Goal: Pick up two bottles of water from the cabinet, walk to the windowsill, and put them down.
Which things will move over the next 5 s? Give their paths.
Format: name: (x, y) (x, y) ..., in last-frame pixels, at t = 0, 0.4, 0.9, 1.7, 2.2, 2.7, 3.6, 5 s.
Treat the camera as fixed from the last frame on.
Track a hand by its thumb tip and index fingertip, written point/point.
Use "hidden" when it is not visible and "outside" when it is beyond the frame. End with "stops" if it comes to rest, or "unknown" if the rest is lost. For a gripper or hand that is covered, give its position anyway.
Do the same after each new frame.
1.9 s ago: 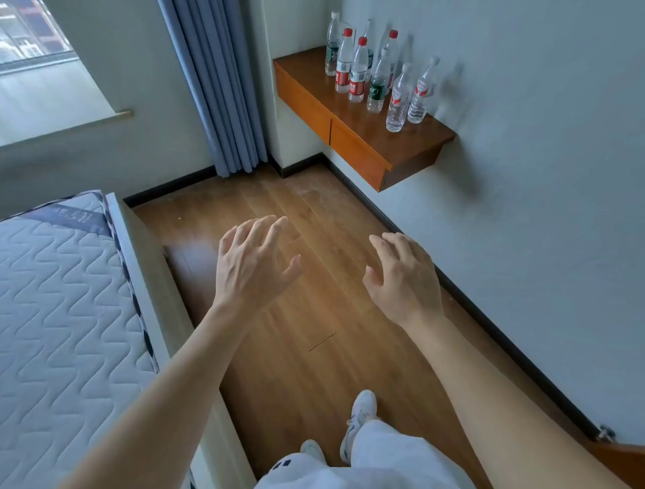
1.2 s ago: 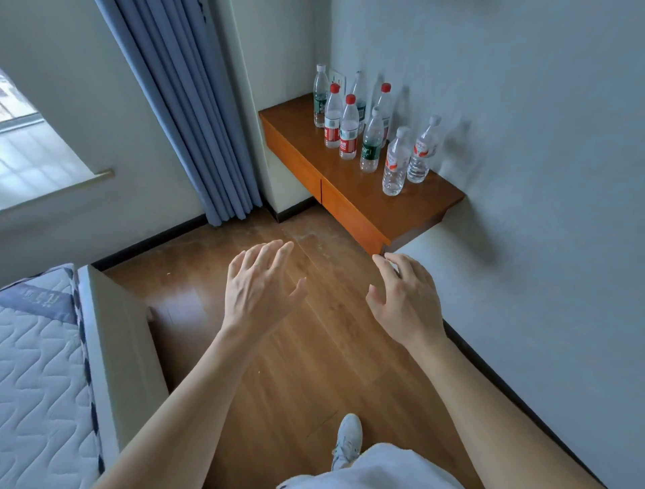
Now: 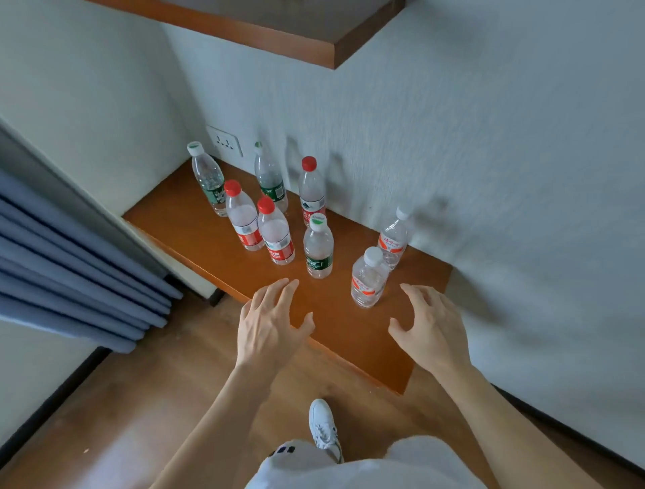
green-label water bottle: (319, 248) (319, 248) (317, 242) (308, 227) (248, 250) (101, 419) outside outside
white-capped water bottle with red and white label: (369, 278) (369, 278) (368, 273) (387, 228) (347, 229) (224, 296) outside outside
left hand: (311, 311)/(293, 281) (314, 282)/(294, 256) (335, 254)/(311, 231) (335, 229)/(307, 198) (281, 242)/(238, 216) (135, 388)/(84, 394) outside outside
right hand: (390, 324)/(405, 292) (356, 302)/(383, 275) (345, 278)/(371, 264) (362, 239)/(380, 214) (321, 241)/(340, 209) (196, 328)/(205, 282) outside outside

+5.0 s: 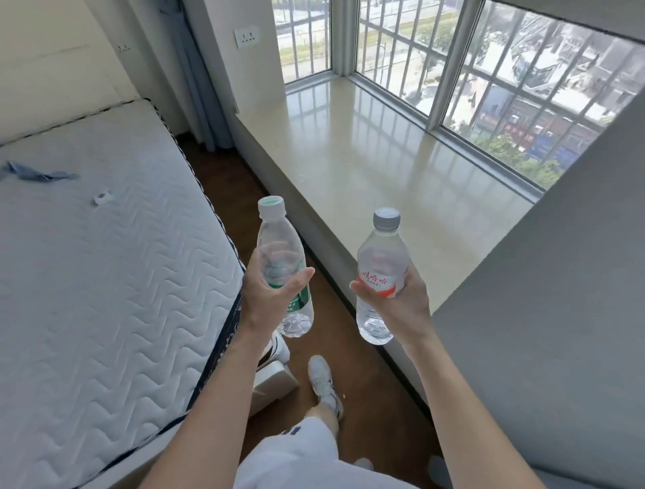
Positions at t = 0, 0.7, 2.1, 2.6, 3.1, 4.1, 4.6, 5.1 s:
green-label water bottle: (284, 268) (211, 145) (210, 45) (239, 27) (268, 34) (303, 91) (303, 102) (304, 109)
white-capped water bottle with red and white label: (381, 277) (285, 130) (252, 44) (269, 27) (290, 41) (314, 93) (313, 104) (316, 111)
left hand: (313, 270)/(285, 247) (228, 138)/(206, 125) (221, 39)/(209, 31) (246, 26)/(240, 17) (267, 25)/(272, 30) (301, 91)/(303, 86) (300, 101)/(303, 97) (298, 108)/(304, 107)
right hand: (352, 285)/(376, 258) (268, 138)/(280, 124) (240, 49)/(248, 40) (261, 34)/(271, 31) (283, 49)/(295, 47) (306, 97)/(317, 98) (303, 106)/(317, 108) (306, 116)/(316, 115)

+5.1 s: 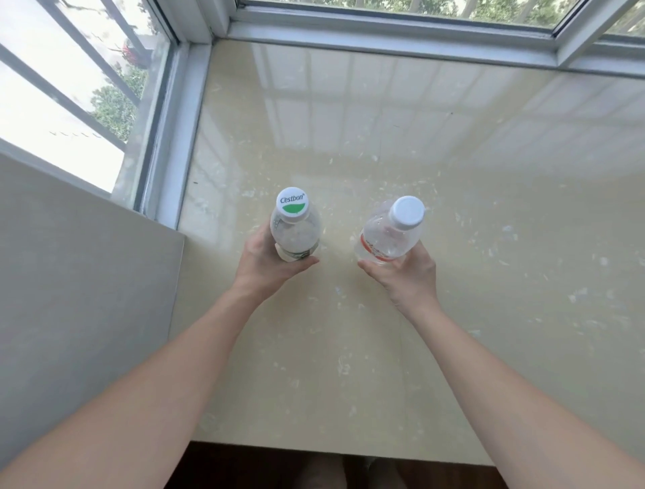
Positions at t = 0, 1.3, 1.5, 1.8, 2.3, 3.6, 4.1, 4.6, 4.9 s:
green-label water bottle: (295, 228) (366, 363) (366, 363) (366, 363) (366, 363) hidden hidden hidden hidden
white-capped water bottle with red and white label: (389, 233) (459, 295) (459, 295) (459, 295) (459, 295) hidden hidden hidden hidden

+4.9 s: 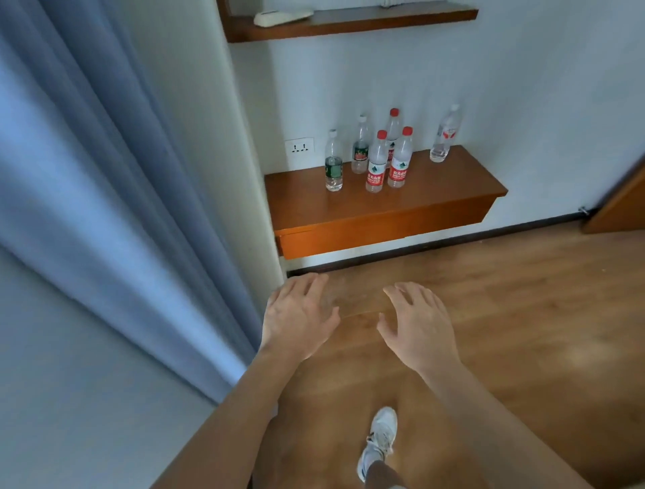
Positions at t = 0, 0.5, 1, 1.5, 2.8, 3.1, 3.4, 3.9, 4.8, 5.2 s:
red-capped water bottle: (377, 162) (377, 162) (377, 162) (377, 162) (382, 124) (378, 109) (366, 112) (381, 173) (499, 378) outside
red-capped water bottle: (401, 158) (401, 158) (401, 158) (401, 158) (416, 116) (415, 112) (397, 107) (384, 139) (410, 286) (400, 460)
left hand: (338, 305)/(325, 273) (396, 201)/(383, 184) (398, 168)/(385, 156) (383, 162)/(367, 151) (399, 124)/(383, 117) (396, 103)/(375, 105) (383, 105)/(361, 107) (392, 159)/(374, 173) (482, 330)/(478, 393) outside
right hand: (382, 321)/(391, 297) (434, 215)/(438, 197) (433, 174)/(438, 163) (417, 161)/(418, 152) (405, 125)/(411, 114) (403, 123)/(410, 110) (390, 114)/(386, 106) (392, 153)/(368, 140) (440, 300)/(395, 304) (437, 488)/(387, 474)

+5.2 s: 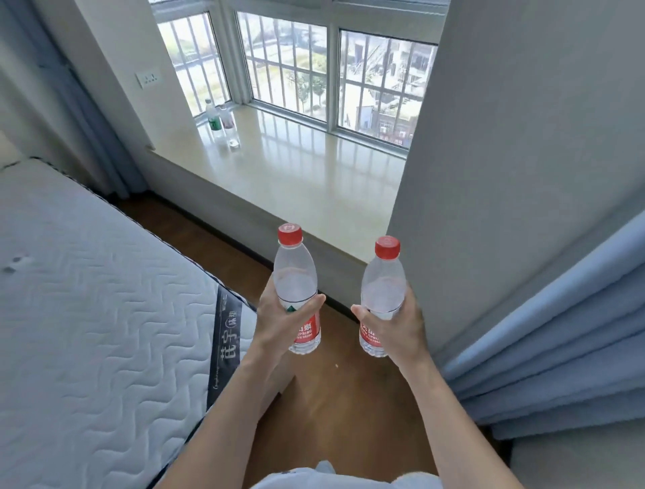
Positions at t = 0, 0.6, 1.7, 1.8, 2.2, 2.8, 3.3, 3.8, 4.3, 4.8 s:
red-capped water bottle: (297, 289) (266, 212) (191, 128) (175, 122) (142, 108) (139, 83) (171, 69) (209, 80) (238, 113) (252, 131)
red-capped water bottle: (381, 297) (325, 209) (240, 125) (226, 121) (195, 111) (186, 92) (211, 84) (232, 94) (254, 123) (272, 143)
left hand: (324, 299)/(302, 278) (287, 215)/(264, 203) (207, 126)/(191, 128) (191, 119)/(175, 123) (156, 105)/(143, 110) (151, 84)/(141, 85) (178, 72)/(175, 70) (209, 82)/(214, 84) (238, 120)/(240, 116) (254, 136)/(253, 134)
right hand: (352, 312)/(382, 285) (305, 215)/(321, 199) (229, 130)/(237, 121) (214, 124)/(223, 117) (181, 110)/(191, 106) (172, 92)/(178, 84) (196, 82)/(205, 78) (218, 94)/(227, 90) (242, 120)/(253, 123) (258, 139)/(270, 141)

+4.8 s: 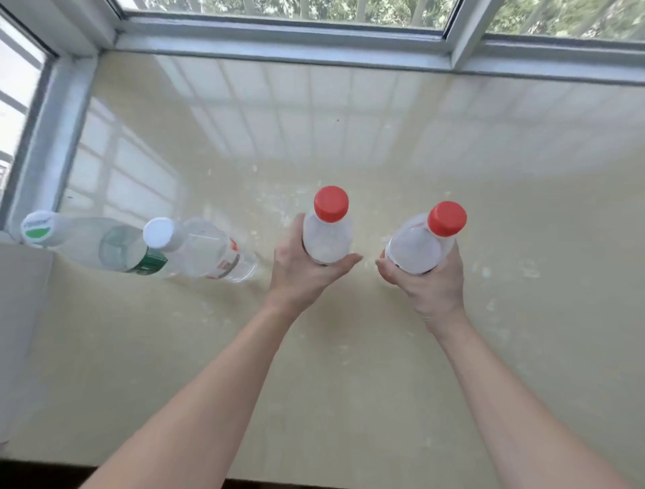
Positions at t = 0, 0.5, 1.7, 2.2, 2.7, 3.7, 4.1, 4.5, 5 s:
red-capped water bottle: (328, 231) (326, 252) (329, 302) (329, 302) (329, 302) hidden hidden hidden hidden
red-capped water bottle: (419, 243) (417, 257) (430, 287) (430, 287) hidden hidden hidden hidden hidden
left hand: (360, 256)/(325, 233) (346, 285)/(322, 258) (347, 462)/(325, 363) unknown
right hand: (378, 261)/(410, 236) (379, 288)/(397, 264) (488, 443)/(507, 387) unknown

